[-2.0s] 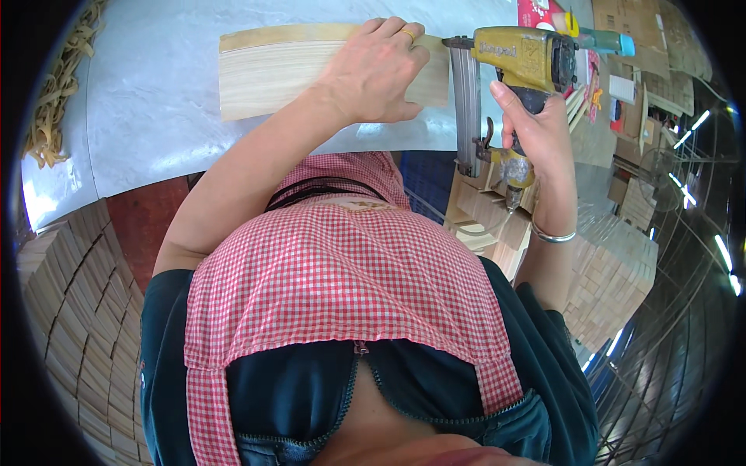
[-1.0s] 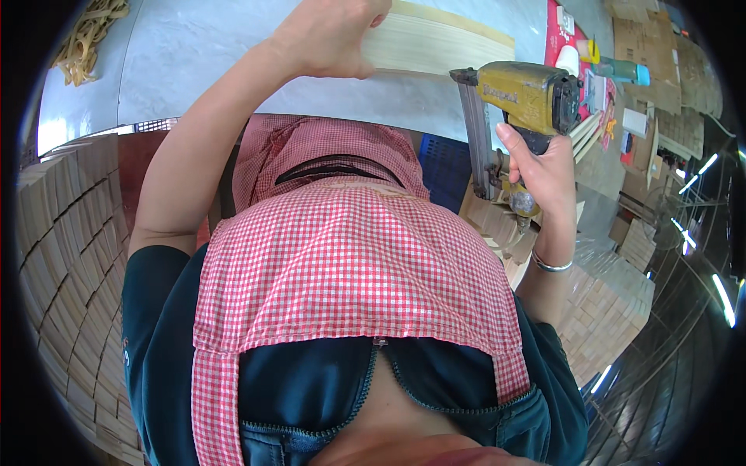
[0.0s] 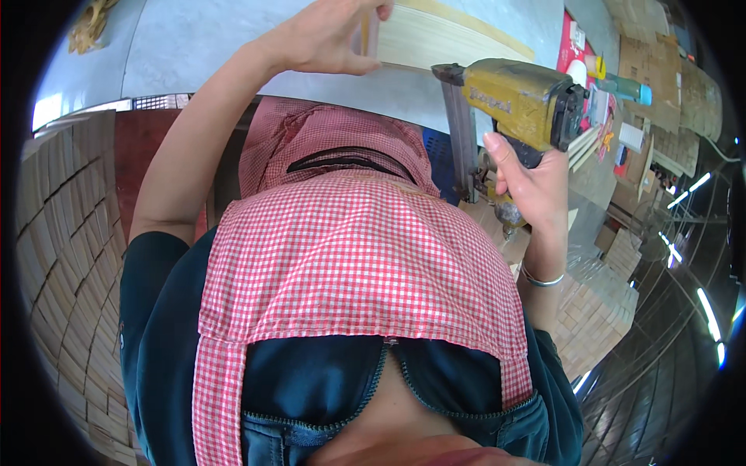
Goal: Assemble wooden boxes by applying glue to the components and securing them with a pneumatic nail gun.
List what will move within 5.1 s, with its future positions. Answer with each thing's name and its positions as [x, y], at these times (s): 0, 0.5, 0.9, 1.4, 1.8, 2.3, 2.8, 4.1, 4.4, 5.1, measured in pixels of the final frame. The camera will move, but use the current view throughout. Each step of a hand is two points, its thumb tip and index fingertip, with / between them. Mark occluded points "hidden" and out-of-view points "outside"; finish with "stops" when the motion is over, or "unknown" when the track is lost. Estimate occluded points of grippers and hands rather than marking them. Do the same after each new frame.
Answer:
yellow pneumatic nail gun: [515, 114] [459, 94] [438, 49] [417, 20] [424, 6] outside outside [561, 20] [581, 41] [562, 133]
rectangular wooden box: [441, 38] [438, 30] [422, 26] [416, 30] [414, 30] [424, 42] [420, 43] hidden [447, 52] outside
left hand: [368, 64]/[378, 20] [378, 62]/[386, 17] [386, 55]/[394, 4] [386, 59]/[398, 1] [387, 58]/outside [391, 2]/outside [391, 2]/outside unknown
right hand: [491, 139]/[494, 139] [450, 129]/[455, 124] [452, 102]/[460, 102] [451, 84]/[462, 87] [459, 76]/[470, 84] [475, 35]/[485, 47] [473, 29]/[483, 38] [533, 68]/[535, 78] [549, 74]/[548, 86] [547, 143]/[561, 142]

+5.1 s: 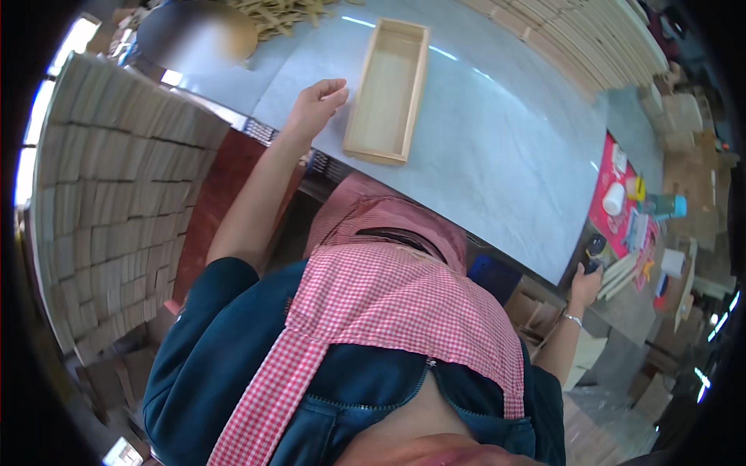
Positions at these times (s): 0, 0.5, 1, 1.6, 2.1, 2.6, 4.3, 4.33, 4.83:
rectangular wooden box: [387, 91] [362, 82] hidden [78, 356] hidden hidden hidden hidden hidden
left hand: [351, 94]/[354, 91] [347, 154]/[349, 144] [42, 234]/[35, 230] [70, 366]/[62, 364] [77, 377]/[65, 371] [157, 202]/[151, 203] [357, 118]/[365, 127] [347, 123]/[356, 134] [336, 150]/[348, 157]
right hand: [583, 268]/[597, 267] [530, 192]/[544, 181] [470, 158]/[476, 144] [478, 146]/[480, 137] [470, 155]/[473, 144] [522, 155]/[529, 143] [539, 230]/[547, 211] [531, 224]/[539, 207] [608, 0]/outside

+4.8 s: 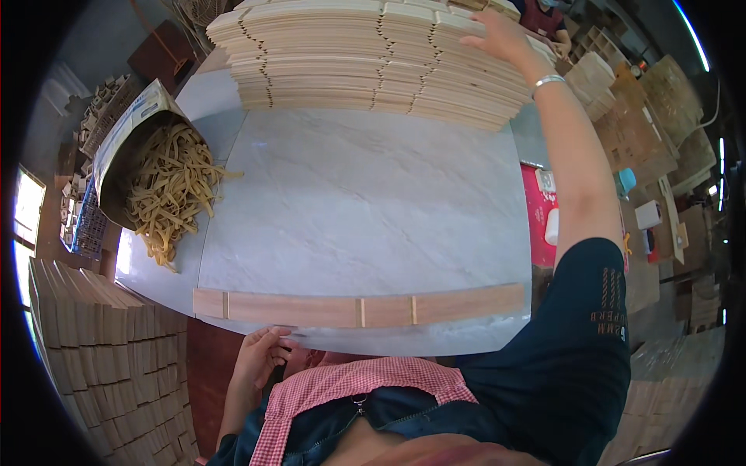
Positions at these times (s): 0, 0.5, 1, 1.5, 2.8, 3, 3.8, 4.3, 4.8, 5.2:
pinkish grooved wooden strip: [347, 312] [347, 312] [347, 312] [347, 312] [347, 312] [347, 312] [361, 312] [362, 331] [370, 313] [365, 308]
pale grooved wooden strip: hidden [376, 6] [372, 2] [382, 205] [365, 224] [379, 204] stops
left hand: [275, 332]/[287, 334] [273, 317]/[283, 316] [285, 184]/[304, 179] [320, 178]/[325, 185] [264, 241]/[258, 208] [276, 274]/[264, 233] [277, 297]/[275, 266] [277, 328]/[270, 302] [282, 308]/[276, 286] [233, 272]/[204, 257]
right hand: [467, 31]/[473, 13] [442, 29]/[444, 19] [458, 16]/[461, 16] [471, 229]/[472, 217] [449, 244]/[459, 219] [448, 275]/[457, 247] [464, 314]/[468, 287] [459, 341]/[468, 321] [473, 320]/[482, 306] [520, 296]/[527, 293]

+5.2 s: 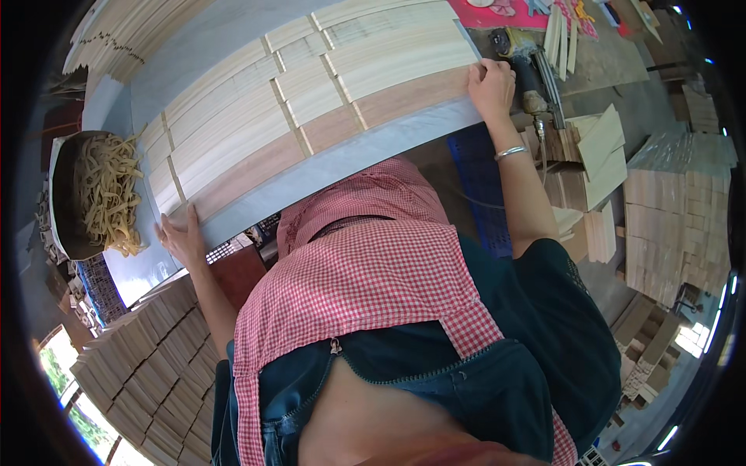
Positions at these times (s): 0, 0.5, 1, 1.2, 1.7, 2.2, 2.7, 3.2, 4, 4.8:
left hand: [188, 208]/[162, 217] [178, 206]/[158, 213] [170, 189]/[158, 196] [170, 189]/[158, 194] [169, 164]/[157, 170] [169, 163]/[155, 167] [162, 142]/[150, 146] stops
right hand: [475, 69]/[482, 64] [476, 58]/[483, 56] [462, 41]/[470, 42] [462, 39]/[470, 41] [457, 26]/[457, 23] [456, 26]/[455, 20] [440, 7]/[443, 2] stops

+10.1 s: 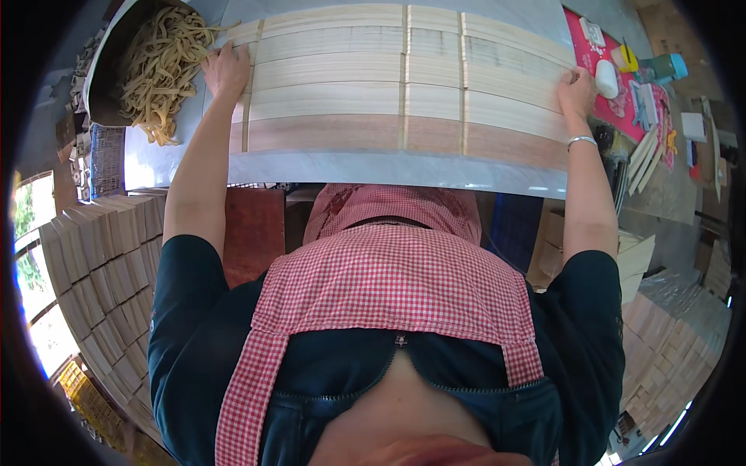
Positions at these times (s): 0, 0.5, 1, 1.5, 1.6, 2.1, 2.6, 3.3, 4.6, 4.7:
left hand: [242, 46]/[226, 44] [438, 131]/[473, 141] [437, 174]/[458, 184] [462, 196]/[465, 186] [469, 203]/[475, 191] [463, 210]/[474, 197] [468, 199]/[481, 186] [468, 195]/[479, 185] [433, 67]/[415, 60] [434, 69]/[414, 59]
right hand: [567, 72]/[574, 71] [430, 106]/[435, 80] [442, 145]/[450, 116] [404, 94]/[413, 61] [399, 89]/[406, 56] [387, 104]/[395, 82] [382, 156]/[392, 132] [461, 77]/[457, 49] [456, 72]/[455, 50] [456, 72]/[454, 50]

